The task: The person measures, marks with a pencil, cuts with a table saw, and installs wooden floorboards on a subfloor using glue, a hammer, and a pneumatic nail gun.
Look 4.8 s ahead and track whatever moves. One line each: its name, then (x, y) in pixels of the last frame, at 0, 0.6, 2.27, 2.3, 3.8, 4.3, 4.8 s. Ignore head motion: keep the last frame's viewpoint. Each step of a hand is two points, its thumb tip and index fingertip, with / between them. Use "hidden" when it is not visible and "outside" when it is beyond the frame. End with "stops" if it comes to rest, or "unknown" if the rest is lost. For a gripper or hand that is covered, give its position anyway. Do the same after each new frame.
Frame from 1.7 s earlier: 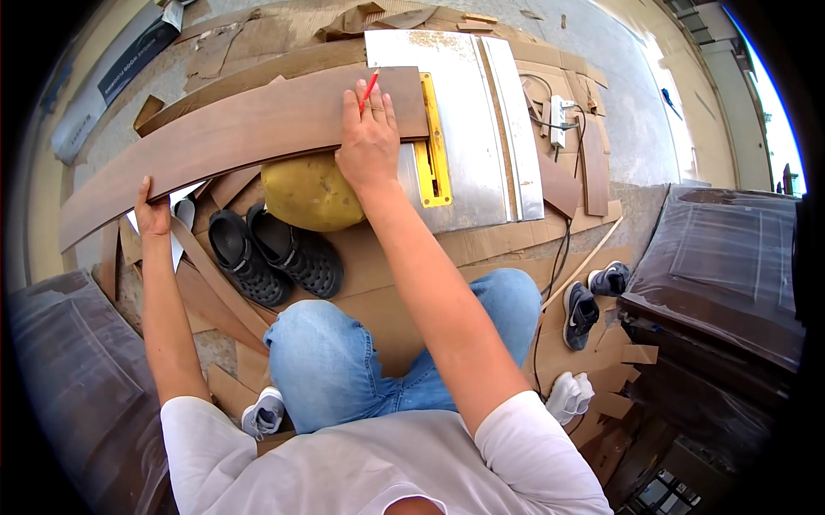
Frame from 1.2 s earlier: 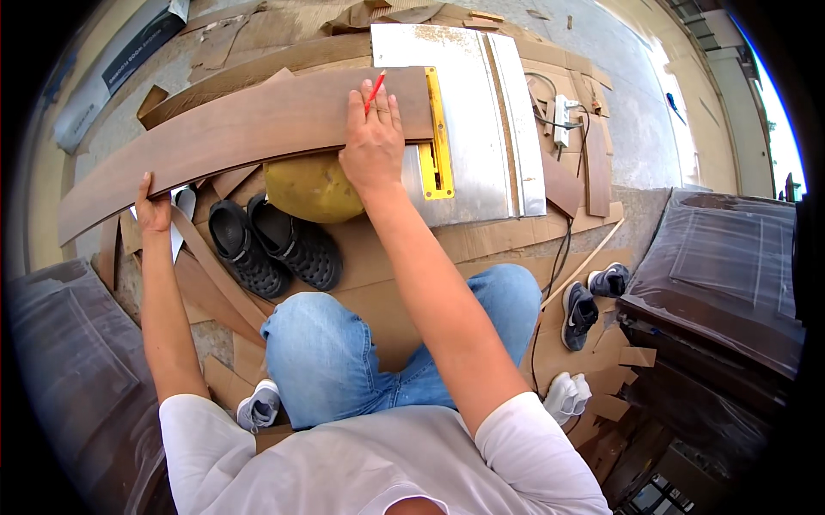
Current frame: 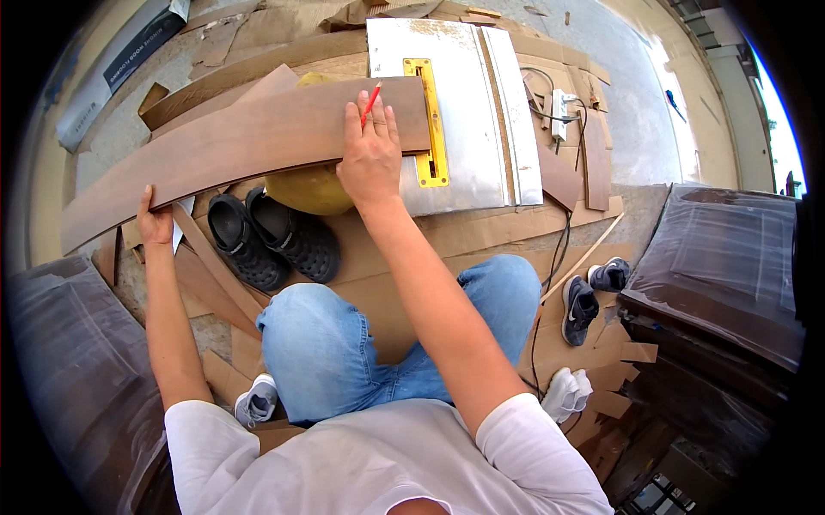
red pencil: (370, 103) (370, 98) (370, 95) (369, 95) hidden (370, 120) hidden

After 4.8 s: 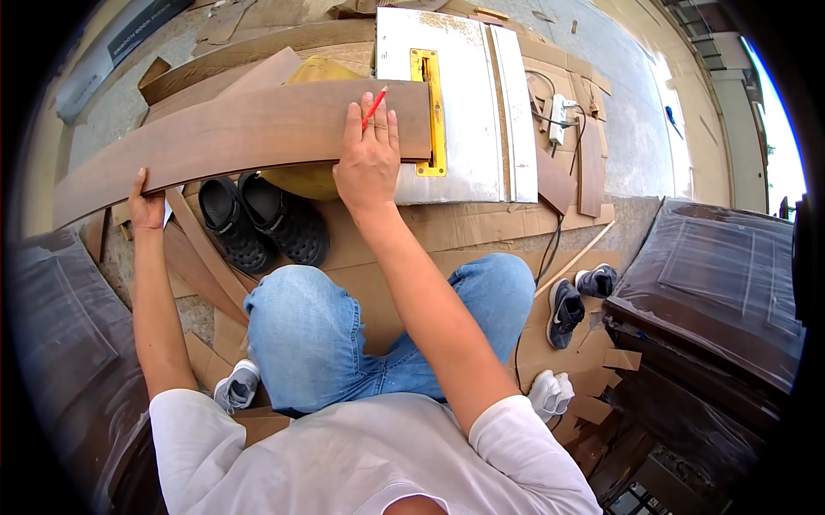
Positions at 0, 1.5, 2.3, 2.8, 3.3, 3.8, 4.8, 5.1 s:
long wooden floorboard: hidden (137, 250) hidden (690, 510) outside outside outside outside
short wooden floorboard: hidden (478, 340) (509, 409) outside outside outside outside outside
red pencil: hidden (529, 330) (519, 418) outside outside hidden hidden hidden

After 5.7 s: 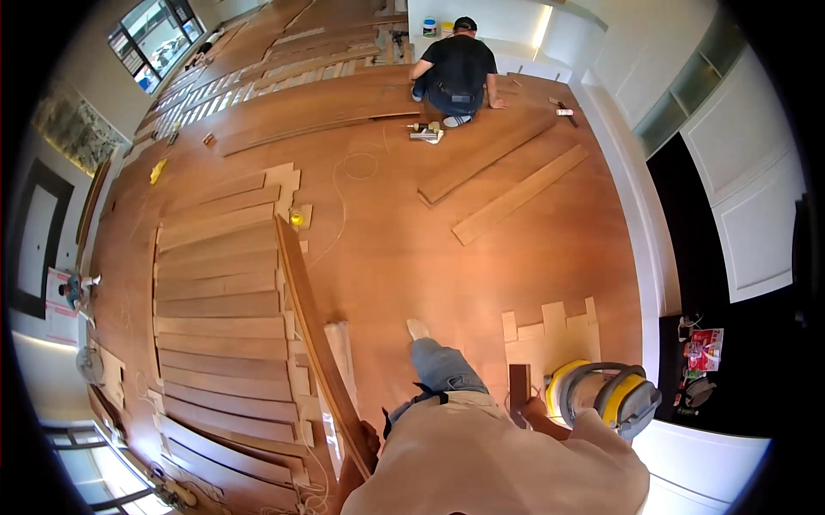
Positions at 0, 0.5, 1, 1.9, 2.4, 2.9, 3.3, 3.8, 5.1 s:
long wooden floorboard: (322, 360) (283, 249) (254, 174) (238, 119) (218, 120) (190, 124) (178, 141) (160, 165) (112, 177)
short wooden floorboard: (520, 393) (434, 220) (418, 224) (358, 116) (331, 110) (276, 92) (253, 98) (215, 123) (155, 146)
red pencil: hidden (453, 206) (416, 159) (370, 105) (322, 93) (285, 86) (253, 99) (220, 116) (158, 140)
left hand: (349, 414)/(367, 424) (299, 312)/(314, 319) (262, 219)/(277, 218) (248, 140)/(258, 139) (231, 132)/(234, 132) (204, 134)/(205, 135) (187, 150)/(188, 150) (168, 169)/(169, 169) (116, 181)/(118, 179)
right hand: (517, 407)/(527, 402) (438, 228)/(446, 221) (420, 237)/(427, 237) (360, 114)/(368, 114) (331, 111)/(337, 113) (277, 92)/(282, 94) (252, 99)/(257, 100) (214, 125)/(218, 123) (152, 149)/(156, 147)

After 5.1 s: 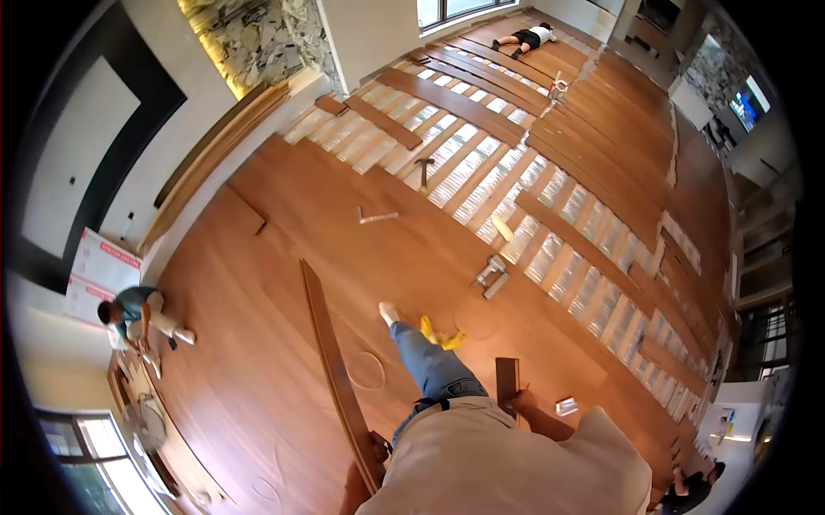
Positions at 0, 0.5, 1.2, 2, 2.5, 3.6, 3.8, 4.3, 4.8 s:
long wooden floorboard: (338, 380) (297, 309) (267, 231) (303, 183) (340, 177) (377, 171) stops
short wooden floorboard: (508, 386) (419, 246) (358, 262) (347, 187) (359, 183) (355, 171) (357, 165) (338, 146) (317, 147)
red pencil: (526, 389) (425, 215) (357, 236) hidden hidden (344, 162) (345, 172) (348, 198) (352, 226)
left hand: (368, 432)/(381, 436) (295, 328)/(301, 335) (234, 207)/(229, 212) (311, 116)/(301, 128) (347, 136)/(341, 139) (364, 140)/(362, 137) (346, 153)/(364, 147) (325, 145)/(343, 133) (306, 147)/(323, 138)
right hand: (506, 406)/(513, 400) (413, 241)/(424, 239) (346, 254)/(357, 258) (335, 169)/(344, 175) (355, 168)/(361, 173) (351, 165)/(354, 168) (352, 158)/(356, 161) (352, 181)/(358, 181) (355, 229)/(356, 237)

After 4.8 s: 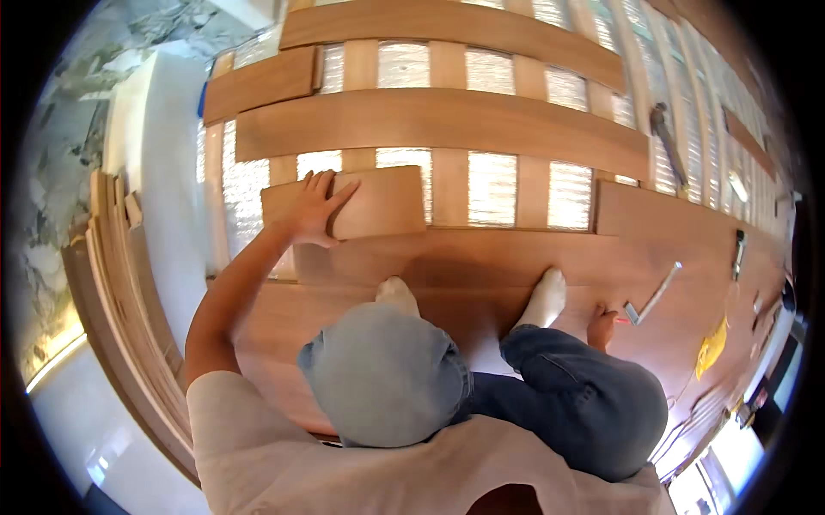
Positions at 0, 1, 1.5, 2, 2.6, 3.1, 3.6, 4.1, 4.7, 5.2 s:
short wooden floorboard: (348, 206) (344, 207) (344, 207) (344, 207) (344, 207) (344, 207) (344, 207) (344, 207) (357, 189) (353, 153)
pale yellow glue bottle: (740, 180) (740, 180) (740, 180) (743, 182) (737, 170) (709, 107) (570, 56) (545, 131) (614, 186) (506, 152)
left hand: (335, 242)/(357, 180) (324, 187)/(320, 173) (686, 120)/(685, 113) (723, 174)/(734, 167) (724, 163)/(721, 154) (676, 94)/(685, 84) (513, 76)/(517, 39) (403, 195)/(409, 149) (360, 225)/(370, 180) (294, 182)/(292, 173)
right hand: (600, 302)/(605, 310) (683, 254)/(685, 257) (690, 242)/(697, 251) (686, 242)/(692, 251) (684, 242)/(690, 250) (689, 245)/(695, 250) (629, 147)/(624, 135) (533, 131)/(528, 120) (610, 177)/(606, 163) (498, 151)/(506, 120)

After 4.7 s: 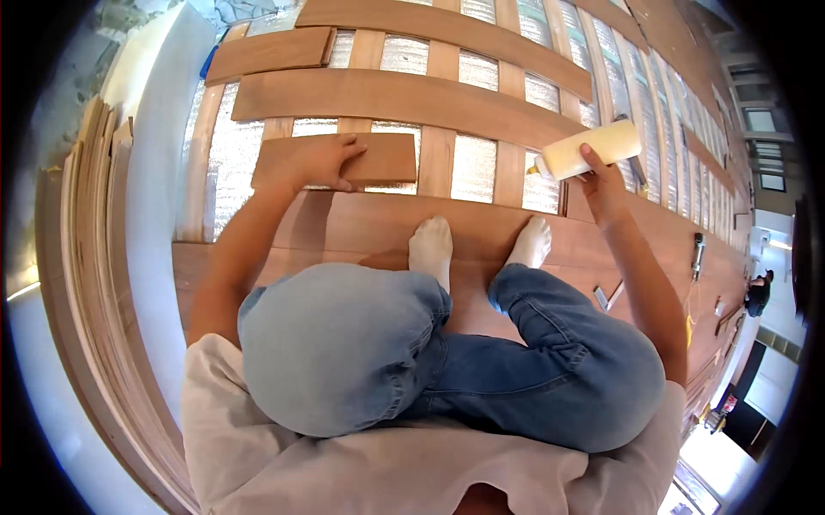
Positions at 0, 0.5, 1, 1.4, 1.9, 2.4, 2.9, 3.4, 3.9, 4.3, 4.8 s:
short wooden floorboard: (338, 161) (339, 127) (346, 134) (328, 142) (339, 135) (344, 130) (333, 134) (326, 135) (304, 130) (295, 133) (293, 138)
pale yellow glue bottle: (588, 149) (514, 89) (462, 73) (442, 74) (284, 93) (292, 88) (391, 63) (461, 72) (464, 74) (454, 69) (446, 60)
left hand: (343, 186)/(359, 145) (284, 136)/(284, 126) (276, 152)/(271, 142) (255, 163)/(248, 152) (264, 157)/(254, 151) (264, 152)/(255, 141) (261, 154)/(249, 148) (358, 125)/(353, 115) (325, 125)/(315, 119) (311, 128)/(302, 120) (298, 139)/(288, 131)
right hand: (585, 144)/(579, 140) (505, 94)/(507, 82) (454, 83)/(457, 70) (431, 82)/(435, 70) (280, 105)/(296, 86) (290, 97)/(306, 78) (379, 68)/(398, 56) (448, 74)/(461, 68) (466, 73)/(465, 64) (448, 71)/(456, 59) (429, 67)/(444, 49)

